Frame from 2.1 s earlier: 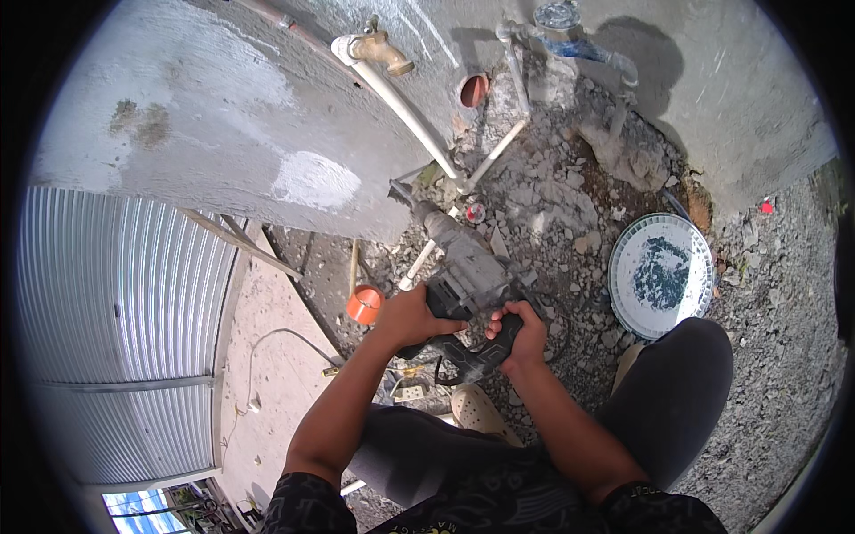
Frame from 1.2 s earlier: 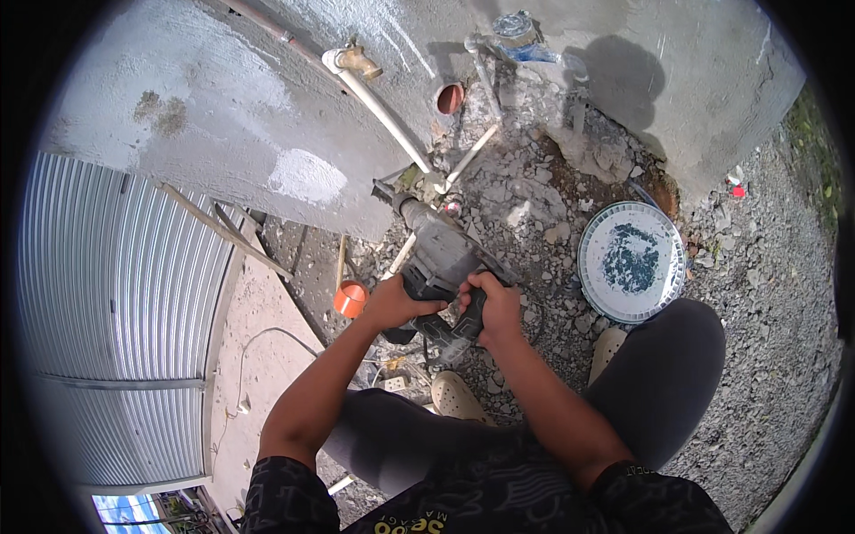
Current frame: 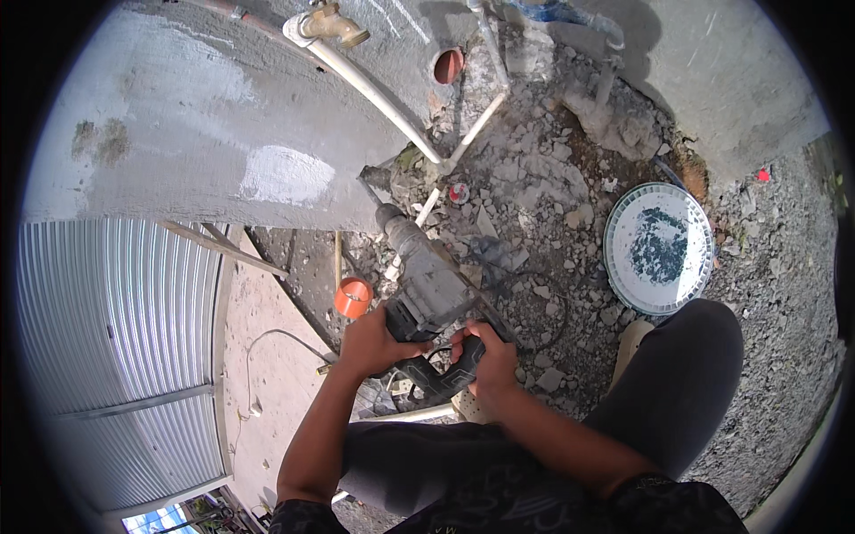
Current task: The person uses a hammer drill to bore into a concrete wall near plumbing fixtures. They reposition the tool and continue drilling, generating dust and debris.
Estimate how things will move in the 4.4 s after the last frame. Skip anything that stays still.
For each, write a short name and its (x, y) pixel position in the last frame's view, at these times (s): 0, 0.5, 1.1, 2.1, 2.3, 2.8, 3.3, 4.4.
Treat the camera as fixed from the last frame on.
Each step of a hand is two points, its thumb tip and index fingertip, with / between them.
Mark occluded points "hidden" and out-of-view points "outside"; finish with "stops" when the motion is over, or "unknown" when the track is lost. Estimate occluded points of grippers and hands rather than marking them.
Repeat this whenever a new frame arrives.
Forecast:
gray and black hammer drill: (430, 291) (437, 279) (432, 279) (431, 262) (439, 267) (430, 271) (442, 260) (430, 250)
left hand: (428, 354)/(391, 321) (435, 339)/(393, 310) (431, 339)/(399, 306) (442, 310)/(430, 288) (450, 323)/(440, 296) (435, 326)/(428, 292) (454, 317)/(443, 290) (441, 305)/(433, 284)
right hand: (472, 325)/(464, 334) (479, 305)/(474, 318) (468, 309)/(463, 315) (455, 264)/(450, 276) (466, 284)/(462, 293) (441, 305)/(440, 308) (463, 289)/(462, 293) (441, 266)/(442, 274)

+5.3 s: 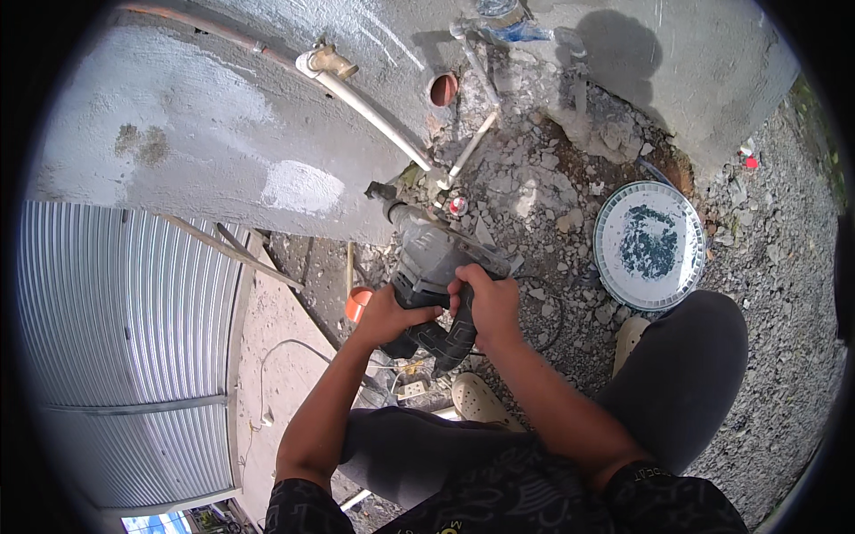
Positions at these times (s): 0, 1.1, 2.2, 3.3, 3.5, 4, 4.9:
gray and black hammer drill: (433, 267) (429, 252) (423, 235) (453, 279) (452, 275) (464, 263) (451, 274)
left hand: (436, 316)/(410, 299) (433, 304)/(419, 284) (439, 277)/(436, 262) (453, 340)/(412, 314) (453, 332)/(414, 308) (469, 321)/(429, 299) (450, 331)/(412, 308)
right hand: (461, 270)/(455, 282) (452, 259)/(448, 268) (428, 222)/(431, 234) (496, 305)/(488, 312) (495, 295)/(489, 301) (512, 287)/(509, 293) (490, 300)/(489, 309)

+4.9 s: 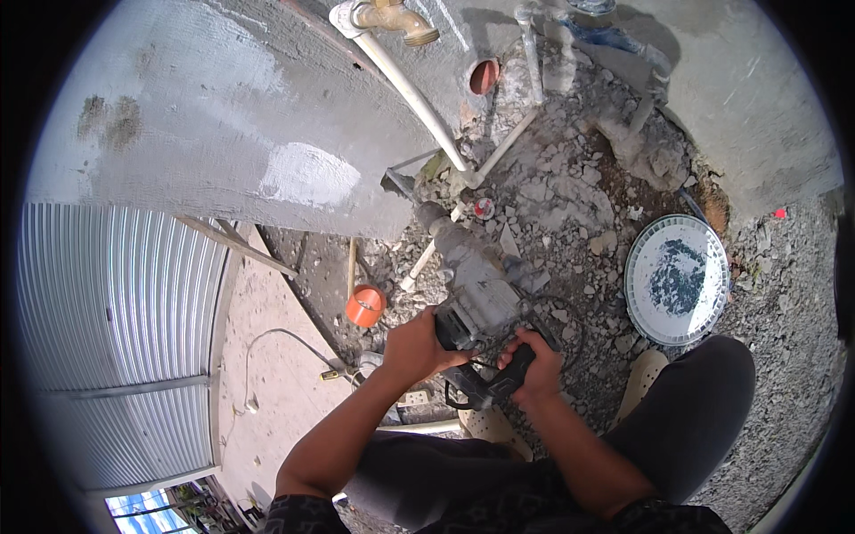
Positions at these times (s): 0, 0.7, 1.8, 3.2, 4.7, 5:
gray and black hammer drill: (481, 295) (484, 288) (477, 280) (491, 279) (467, 315) (464, 319)
left hand: (475, 360)/(431, 326) (480, 353)/(435, 320) (479, 341)/(436, 315) (478, 332)/(462, 311) (451, 380)/(421, 341) (443, 383)/(415, 342)
right hand: (522, 329)/(519, 338) (530, 320)/(526, 329) (520, 305)/(518, 310) (533, 289)/(529, 301) (512, 343)/(508, 353) (509, 350)/(505, 360)

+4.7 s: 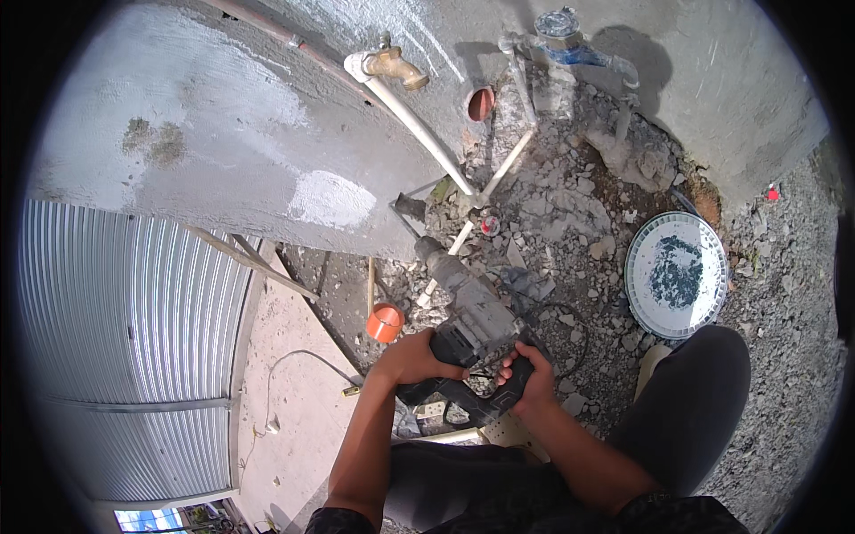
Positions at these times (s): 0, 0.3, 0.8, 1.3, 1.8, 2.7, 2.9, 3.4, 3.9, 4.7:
gray and black hammer drill: (477, 319) (474, 324) (494, 300) (495, 291) (492, 292) (481, 301) (478, 301) (478, 295) (479, 293) (475, 285)
left hand: (463, 378)/(436, 347) (457, 382)/(431, 349) (487, 360)/(459, 334) (491, 351)/(465, 325) (485, 355)/(462, 326) (471, 361)/(454, 329) (468, 361)/(451, 331) (466, 355)/(454, 329) (470, 353)/(458, 325) (470, 337)/(459, 316)
right hand: (520, 343)/(516, 353) (517, 350)/(514, 360) (542, 321)/(539, 330) (547, 312)/(541, 318) (541, 315)/(536, 322) (523, 324)/(517, 335) (520, 322)/(515, 332) (519, 319)/(513, 326) (520, 314)/(515, 324) (511, 292)/(508, 305)

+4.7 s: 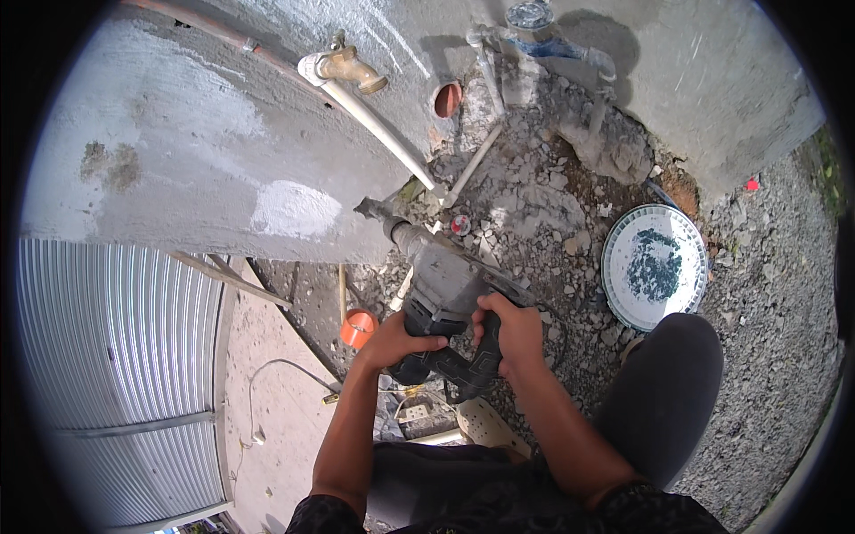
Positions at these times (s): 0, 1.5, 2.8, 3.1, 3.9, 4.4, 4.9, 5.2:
gray and black hammer drill: (446, 291) (466, 285) (509, 309) (518, 281) (522, 287) (525, 272) (525, 257) (532, 266)
left hand: (444, 344)/(432, 322) (460, 339)/(438, 316) (522, 332)/(539, 324) (507, 308)/(531, 307) (505, 313)/(530, 312) (513, 299)/(539, 304) (513, 279)/(542, 285) (520, 294)/(546, 296)
right hand: (484, 298)/(481, 311) (509, 298)/(505, 306) (480, 276)/(508, 279) (713, 312)/(727, 307) (774, 424)/(765, 449) unknown

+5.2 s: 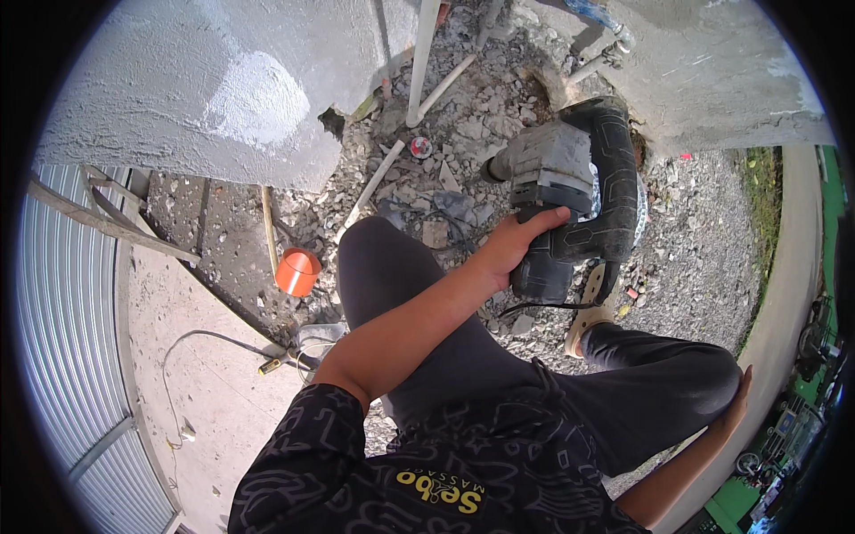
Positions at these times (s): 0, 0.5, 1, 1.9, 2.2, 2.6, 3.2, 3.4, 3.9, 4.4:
gray and black hammer drill: (561, 187) (559, 193) (561, 196) (578, 179) (570, 181) (555, 188) (499, 167) (477, 156) (439, 174) (463, 153)
left hand: (558, 211)/(565, 216) (557, 214)/(562, 221) (558, 217)/(563, 224) (608, 223)/(579, 211) (594, 209)/(582, 202) (564, 202)/(565, 202) (495, 248)/(452, 252) (398, 397)/(363, 390) (422, 377)/(377, 375) (442, 398)/(403, 390)
right hand: (748, 370)/(731, 365) (699, 343)/(712, 343) (690, 338)/(698, 336) (634, 130)/(630, 155) (598, 121)/(603, 144) (553, 128)/(558, 143) (443, 56)/(436, 64) (402, 65)/(397, 70) (361, 97)/(362, 95) (408, 71)/(405, 66)

